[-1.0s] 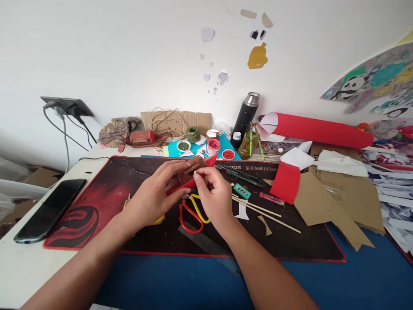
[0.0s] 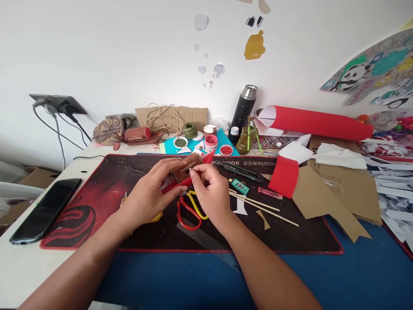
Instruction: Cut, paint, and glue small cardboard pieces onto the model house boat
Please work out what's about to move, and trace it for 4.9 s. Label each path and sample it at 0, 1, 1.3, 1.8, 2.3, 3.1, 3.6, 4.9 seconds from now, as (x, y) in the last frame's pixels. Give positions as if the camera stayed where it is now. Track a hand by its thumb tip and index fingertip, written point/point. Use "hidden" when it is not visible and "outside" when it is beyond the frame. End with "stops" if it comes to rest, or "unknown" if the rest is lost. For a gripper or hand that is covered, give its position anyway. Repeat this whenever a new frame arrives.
left hand: (186, 185)/(188, 164) (187, 187)/(192, 169) (186, 186)/(192, 169) (182, 183)/(182, 165) (179, 183)/(178, 165) (185, 191)/(187, 173) (185, 191)/(187, 172) (176, 184)/(175, 166)

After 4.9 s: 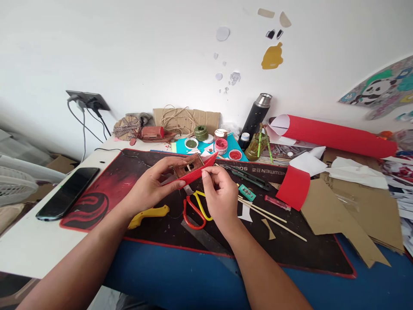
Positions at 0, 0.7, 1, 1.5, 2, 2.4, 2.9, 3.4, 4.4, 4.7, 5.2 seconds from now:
red and brown model house boat: (192, 171) (186, 164) (184, 163) (183, 166) (184, 170) (185, 178) stops
left hand: (186, 182)/(186, 165) (179, 176)/(179, 159) (178, 175)/(178, 158) (176, 178)/(179, 161) (177, 182)/(185, 165) (182, 189)/(190, 173) stops
right hand: (204, 172)/(202, 174) (233, 157)/(232, 162) (229, 161)/(230, 168) (211, 165)/(217, 185) unknown

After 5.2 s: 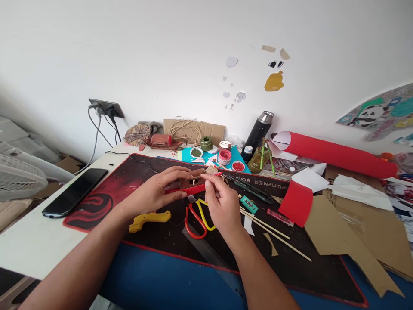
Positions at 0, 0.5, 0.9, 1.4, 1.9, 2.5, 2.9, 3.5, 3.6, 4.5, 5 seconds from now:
right hand: (207, 181)/(197, 176) (206, 182)/(197, 176) (206, 182)/(197, 177) (204, 183)/(198, 181) (200, 184)/(198, 185) (201, 184)/(199, 188) (201, 184)/(199, 189) (201, 184)/(199, 188) (202, 184)/(199, 188) stops

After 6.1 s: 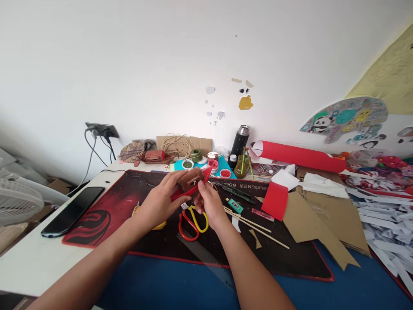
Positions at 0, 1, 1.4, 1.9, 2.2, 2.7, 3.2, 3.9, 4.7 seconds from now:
red and brown model house boat: (189, 183) (193, 194) (192, 196) (188, 183) (182, 175) (182, 182) (182, 184) (180, 187) (171, 181)
left hand: (188, 194)/(188, 172) (180, 172)/(192, 178) (182, 175)/(192, 180) (175, 167)/(179, 167) (170, 167)/(169, 166) (175, 174)/(173, 173) (170, 179)/(169, 169) (178, 194)/(181, 173) (166, 187)/(171, 173)
right hand: (198, 179)/(196, 192) (197, 182)/(194, 199) (194, 183)/(191, 201) (203, 177)/(195, 190) (204, 177)/(199, 185) (201, 179)/(199, 182) (205, 177)/(205, 189) (203, 177)/(204, 191) (207, 175)/(200, 182)

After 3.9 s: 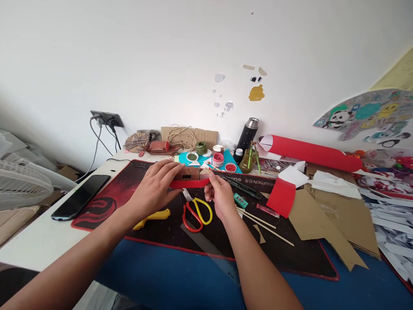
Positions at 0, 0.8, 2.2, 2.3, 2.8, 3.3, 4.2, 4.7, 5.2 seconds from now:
red and brown model house boat: (189, 178) (176, 172) stops
left hand: (183, 186)/(187, 165) (170, 178)/(176, 164) (194, 184)/(193, 188) (194, 184)/(194, 189) (189, 182)/(190, 185) (194, 183)/(192, 186) (202, 182)/(193, 194) (198, 187)/(192, 190) (199, 183)/(190, 193)
right hand: (209, 170)/(209, 184) (213, 168)/(205, 175) (209, 170)/(204, 177) (209, 170)/(204, 177) (209, 170)/(203, 176) (204, 174)/(201, 177) (199, 177)/(200, 182) (197, 179)/(195, 181) (198, 180)/(194, 180)

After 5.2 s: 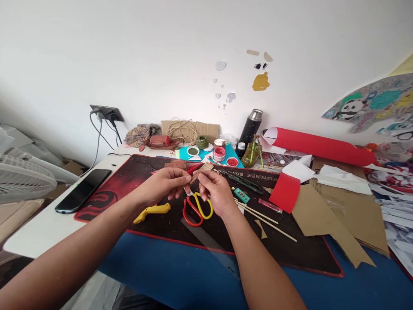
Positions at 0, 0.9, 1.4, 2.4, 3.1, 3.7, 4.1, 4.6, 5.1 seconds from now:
yellow hot glue gun: (151, 211) (151, 211) (151, 211) (141, 208) (131, 209) (173, 172) (181, 172) stops
small brown cardboard strip: (194, 177) (195, 176) (196, 176) (150, 171) (118, 173) (129, 147) (154, 166) (159, 167) (159, 167)
left hand: (198, 177)/(189, 187) (196, 179)/(189, 185) (197, 180)/(189, 184) (149, 168)/(146, 171) (114, 168)/(115, 171) (129, 150)/(127, 152) (155, 163)/(155, 161) (157, 164)/(158, 163) (160, 167)/(159, 163)
right hand: (197, 174)/(194, 174) (197, 174)/(198, 179) (197, 173)/(198, 177) (143, 224)/(152, 206) (142, 216)/(145, 210) (184, 177)/(187, 189) (191, 176)/(190, 190) (189, 177)/(187, 190) (190, 177)/(183, 187)

